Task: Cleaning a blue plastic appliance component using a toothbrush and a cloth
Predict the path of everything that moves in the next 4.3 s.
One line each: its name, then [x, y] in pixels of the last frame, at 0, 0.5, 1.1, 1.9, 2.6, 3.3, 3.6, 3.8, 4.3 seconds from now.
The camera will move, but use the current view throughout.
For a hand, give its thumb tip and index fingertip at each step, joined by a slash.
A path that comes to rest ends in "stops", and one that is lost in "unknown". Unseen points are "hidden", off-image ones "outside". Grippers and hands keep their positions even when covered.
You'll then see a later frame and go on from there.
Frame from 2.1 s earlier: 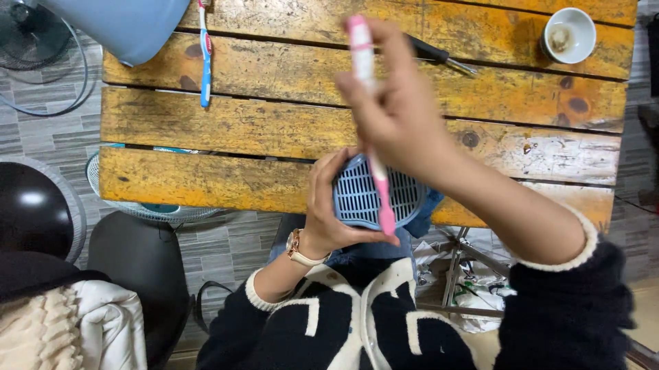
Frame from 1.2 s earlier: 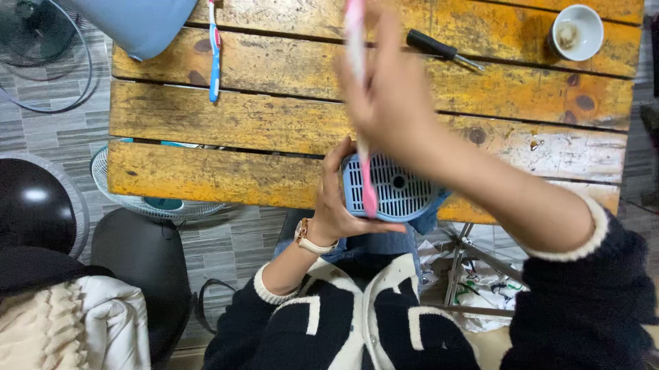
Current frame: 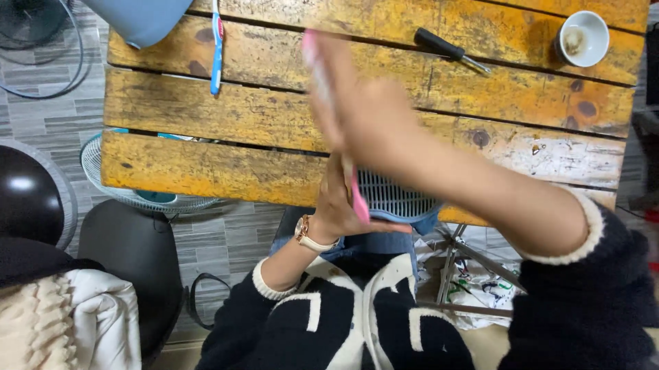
light blue vented plastic cover: [395, 193] [395, 176] [404, 185] [378, 173] [335, 160] [381, 174] [394, 171] [389, 167] [390, 178]
pink and white toothbrush: [336, 128] [431, 149] [546, 173] [566, 146] [504, 122] [511, 128] stops
dark blue cloth: [428, 221] [428, 221] [428, 221] [428, 221] [428, 221] [537, 185] [448, 179] [438, 169] [420, 136]
left hand: [407, 232]/[350, 141] [391, 225]/[351, 128] [406, 233]/[399, 191] [386, 221]/[339, 155] [381, 200]/[332, 124] [379, 227]/[340, 146] [394, 221]/[376, 146] stops

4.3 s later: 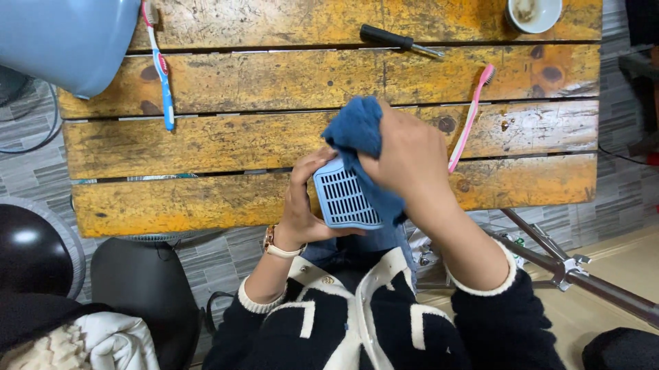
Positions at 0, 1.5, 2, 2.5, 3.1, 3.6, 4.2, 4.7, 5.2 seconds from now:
light blue vented plastic cover: [348, 190] [363, 185] [363, 185] [369, 186] [367, 186] [362, 181] [371, 179] stops
dark blue cloth: [362, 149] [309, 300] [281, 199] [322, 170] [316, 166] [278, 174] [300, 176] [295, 169] [303, 174]
left hand: [365, 230]/[324, 164] [212, 298]/[227, 312] [287, 245]/[292, 236] [344, 220]/[336, 156] [332, 174]/[314, 170] [259, 187]/[252, 182] [344, 233]/[347, 216] [333, 222]/[338, 217] [347, 229]/[357, 232]
right hand: [361, 155]/[377, 112] [398, 272]/[390, 261] [414, 187]/[408, 157] [387, 178]/[368, 142] [392, 178]/[369, 146] [385, 162]/[343, 151] [388, 163]/[344, 149] [389, 163]/[348, 151] [387, 163]/[350, 151]

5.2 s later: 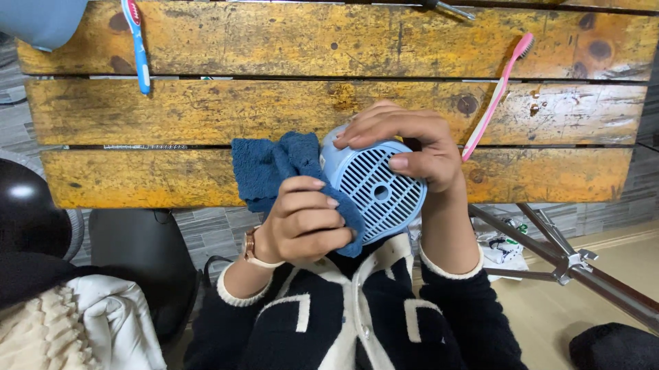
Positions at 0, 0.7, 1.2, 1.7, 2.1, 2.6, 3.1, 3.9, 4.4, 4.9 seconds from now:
dark blue cloth: [288, 175] [293, 173] [292, 169] [290, 173] [297, 186] [301, 170] [297, 177] [287, 162] [287, 157] [285, 163]
left hand: [340, 238]/[352, 237] [321, 238]/[318, 209] [327, 236]/[330, 210] [337, 255]/[346, 231] [346, 277]/[357, 261] [323, 242]/[318, 220] [318, 256]/[323, 239] [320, 223]/[322, 209] [319, 218]/[325, 204] [319, 231]/[325, 216]
right hand: [394, 165]/[351, 145] [391, 164]/[350, 139] [394, 164]/[352, 140] [388, 168]/[346, 148] [390, 167]/[346, 146] [386, 167]/[346, 144] [385, 167]/[343, 144] [385, 169]/[342, 141] [384, 167]/[343, 142] [380, 165]/[340, 141]

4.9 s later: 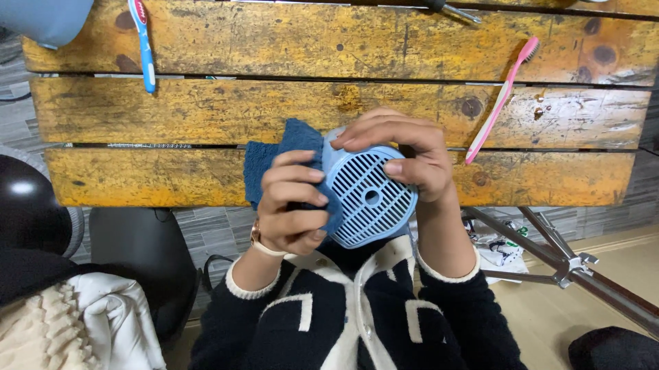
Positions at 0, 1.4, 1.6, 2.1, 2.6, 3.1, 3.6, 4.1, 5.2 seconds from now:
light blue vented plastic cover: [368, 190] [359, 180] [359, 180] [359, 180] [370, 175] [364, 176] [359, 175] [365, 175] [382, 172]
dark blue cloth: [288, 164] [292, 190] [312, 266] [426, 273] [444, 230] [420, 215] [410, 206] [429, 224] [466, 191]
left hand: [322, 233]/[328, 219] [296, 248]/[286, 233] [305, 348]/[308, 335] [372, 276]/[329, 220] [383, 214]/[330, 149] [382, 217]/[330, 150] [380, 215]/[330, 152] [381, 215]/[333, 152] [391, 222]/[348, 152]
right hand: [383, 168]/[344, 144] [407, 143]/[373, 116] [460, 320]/[413, 253] [473, 299]/[440, 288] [427, 232]/[425, 223] [402, 222]/[400, 208] [389, 206]/[393, 194] [415, 225]/[405, 218] [376, 229]/[389, 196]

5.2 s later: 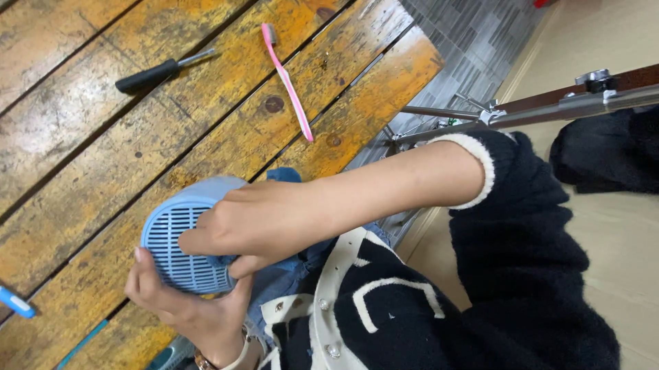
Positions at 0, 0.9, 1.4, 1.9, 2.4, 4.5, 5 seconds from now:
light blue vented plastic cover: [191, 236] [189, 244] [192, 245] [223, 240] [241, 240] [198, 226] [215, 209]
dark blue cloth: [280, 183] [236, 226] [228, 239] [290, 189] [298, 188] [283, 183] [284, 176]
left hand: [247, 256]/[140, 252] [247, 254]/[135, 256] [248, 262]/[142, 257] [254, 260]/[198, 247] [262, 265]/[232, 250] [224, 258]/[194, 255] [248, 283]/[224, 214]
right hand: [239, 272]/[216, 246] [237, 245]/[227, 242] [226, 256]/[220, 239] [267, 151]/[272, 147] [275, 147]/[271, 142] [258, 143]/[264, 138] [268, 134]/[273, 128]

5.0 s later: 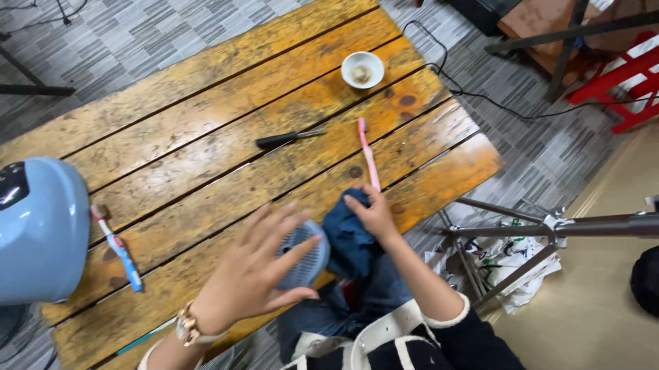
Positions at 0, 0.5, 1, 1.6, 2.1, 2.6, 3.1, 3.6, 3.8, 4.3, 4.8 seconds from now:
light blue vented plastic cover: [303, 254] [303, 254] [303, 254] [303, 254] [303, 254] [299, 236] stops
left hand: [320, 298]/[321, 238] [321, 290]/[291, 205] [322, 262]/[288, 197] [318, 253]/[315, 203] [328, 266]/[303, 190] [324, 260]/[300, 195] [317, 246]/[302, 194] stops

